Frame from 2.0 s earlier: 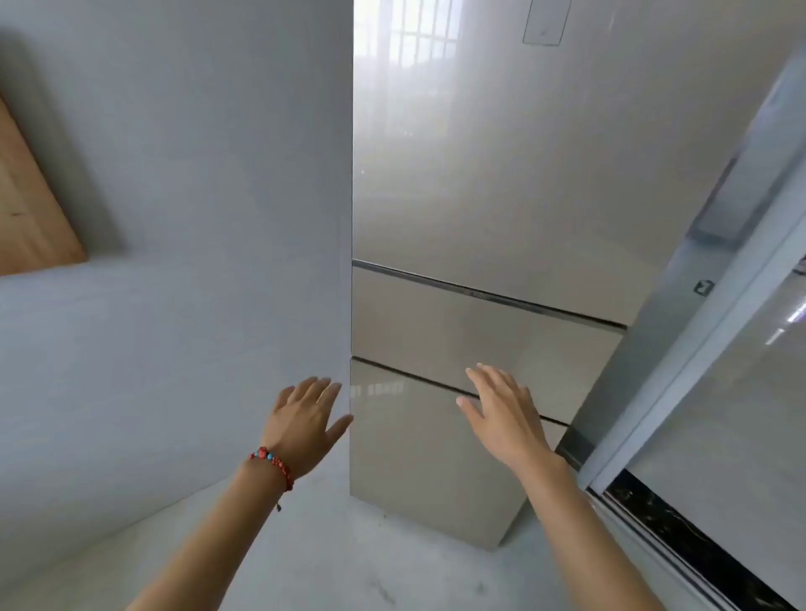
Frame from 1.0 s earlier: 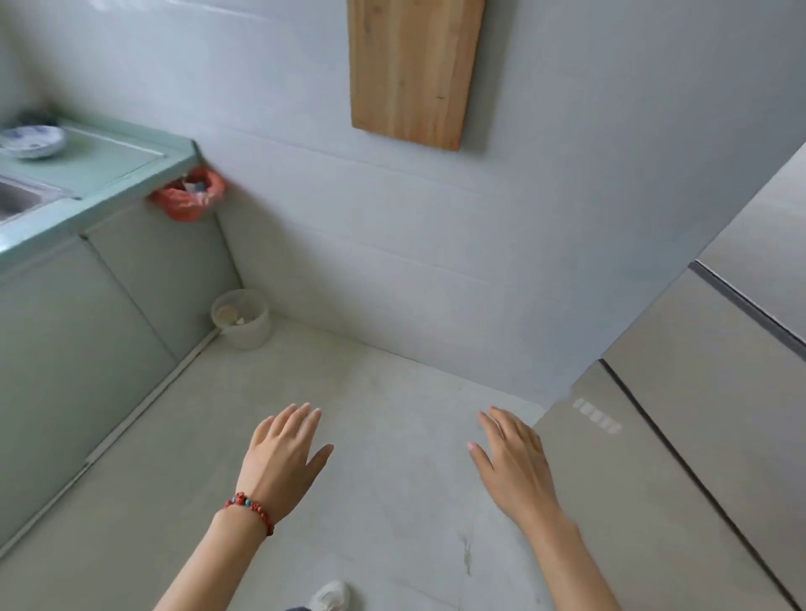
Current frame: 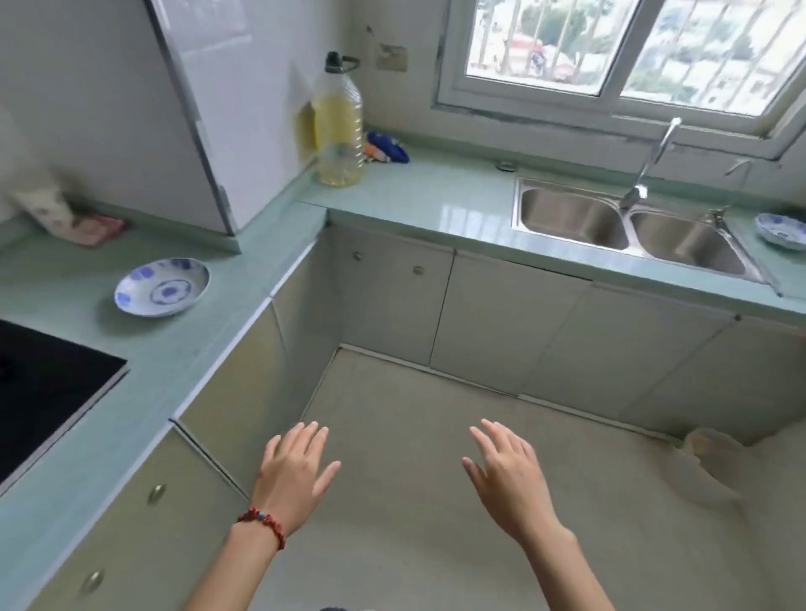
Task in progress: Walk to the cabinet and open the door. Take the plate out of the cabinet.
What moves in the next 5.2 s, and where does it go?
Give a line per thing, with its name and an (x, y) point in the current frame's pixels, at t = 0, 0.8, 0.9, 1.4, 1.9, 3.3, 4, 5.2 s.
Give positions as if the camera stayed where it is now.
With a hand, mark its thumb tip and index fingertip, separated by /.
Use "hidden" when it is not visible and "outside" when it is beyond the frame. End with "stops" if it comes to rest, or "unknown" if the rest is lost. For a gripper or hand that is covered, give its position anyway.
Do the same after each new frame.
olive cabinet door, left-hinged: (239, 397) (239, 397) (239, 397) (239, 397) (239, 397) (255, 406) (275, 433) (259, 497)
olive cabinet door, right-hinged: (306, 325) (306, 325) (306, 325) (306, 325) (306, 325) (334, 296) (349, 297) (369, 303)
left hand: (335, 436)/(315, 461) (275, 341)/(270, 381) (289, 321)/(284, 362) (308, 311)/(289, 314) (271, 305)/(265, 309) (321, 325)/(320, 323) (347, 377)/(340, 379) (355, 363)/(337, 374)
right hand: (468, 497)/(478, 456) (353, 312)/(345, 297) (355, 294)/(347, 281) (322, 281)/(314, 277) (288, 287)/(281, 286) (339, 289)/(344, 283) (379, 279)/(378, 278) (359, 307)/(355, 310)

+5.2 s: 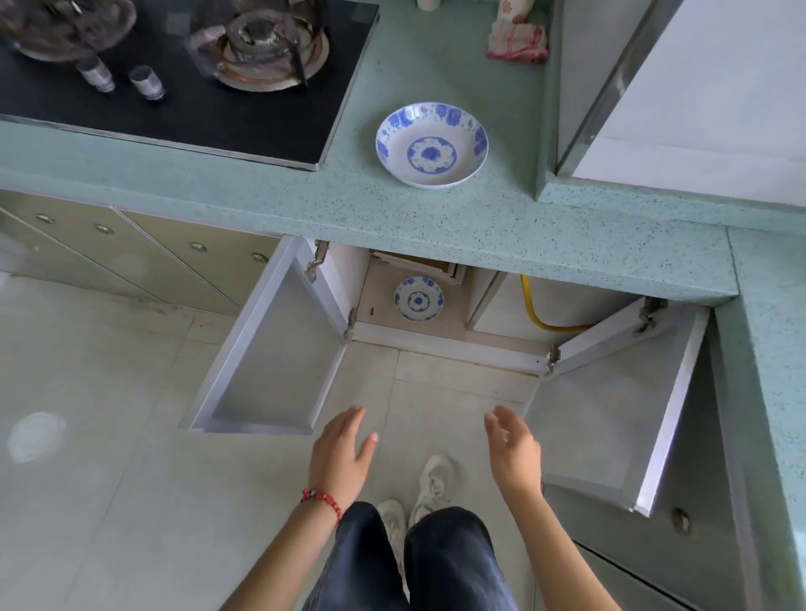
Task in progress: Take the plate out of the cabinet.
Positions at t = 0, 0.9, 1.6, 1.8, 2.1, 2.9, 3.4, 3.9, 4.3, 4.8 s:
blue and white floral plate: (419, 299) (419, 299) (419, 299) (419, 299) (418, 301) (417, 305) (417, 324) (413, 332) (412, 351) (387, 401)
left hand: (371, 429)/(359, 403) (403, 364)/(394, 348) (405, 317)/(399, 305) (402, 312)/(395, 301) (400, 304)/(396, 296) (391, 307)/(391, 300) (386, 321)/(385, 313) (376, 331)/(375, 320) (365, 354)/(361, 340) (325, 416)/(315, 401)
right hand: (491, 414)/(495, 407) (443, 353)/(449, 344) (438, 309)/(440, 307) (440, 308)/(443, 306) (436, 303)/(438, 302) (440, 304)/(439, 301) (449, 325)/(447, 317) (454, 335)/(449, 325) (465, 353)/(458, 344) (454, 382)/(439, 376)

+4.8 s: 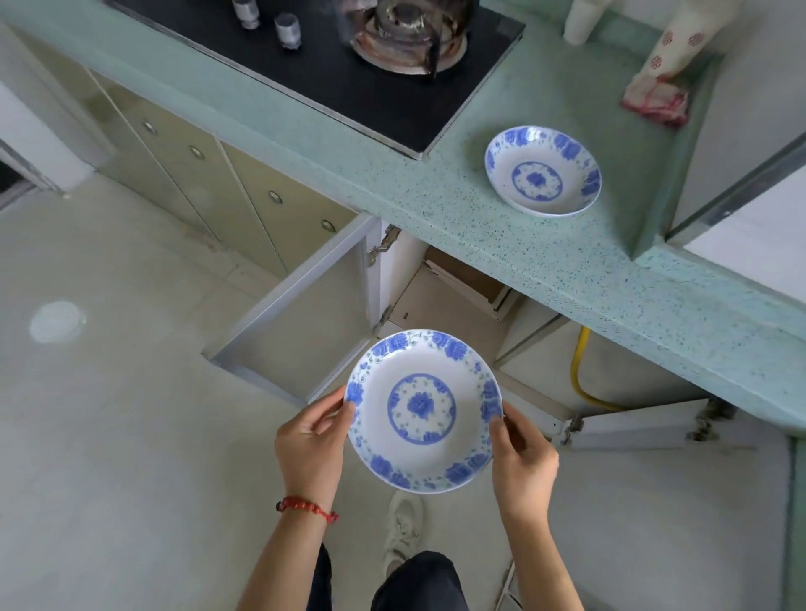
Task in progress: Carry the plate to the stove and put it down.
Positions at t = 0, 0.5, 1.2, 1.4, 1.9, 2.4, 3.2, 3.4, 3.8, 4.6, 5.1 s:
blue and white floral plate: (423, 409) (161, 464) outside outside outside outside outside outside outside outside outside
left hand: (353, 402)/(350, 383) (21, 499)/(4, 480) outside outside outside outside outside outside outside outside outside
right hand: (495, 415)/(485, 404) (231, 455)/(216, 438) outside outside outside outside outside outside outside outside outside

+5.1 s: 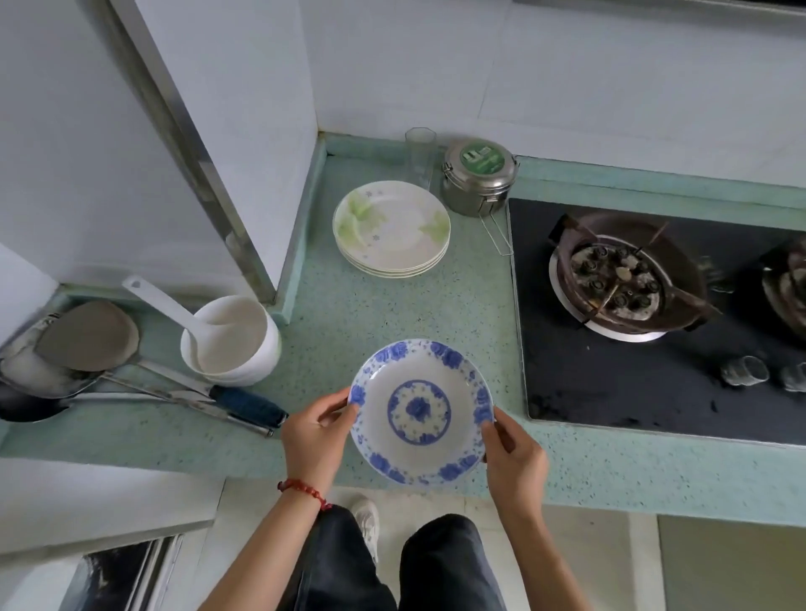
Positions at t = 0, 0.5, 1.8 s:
blue and white floral plate: (421, 412) (420, 385) (415, 333)
left hand: (354, 406)/(350, 388) (363, 384)/(355, 370) (366, 332)/(356, 323)
right hand: (485, 422)/(477, 404) (475, 391)/(471, 375) (464, 337)/(461, 333)

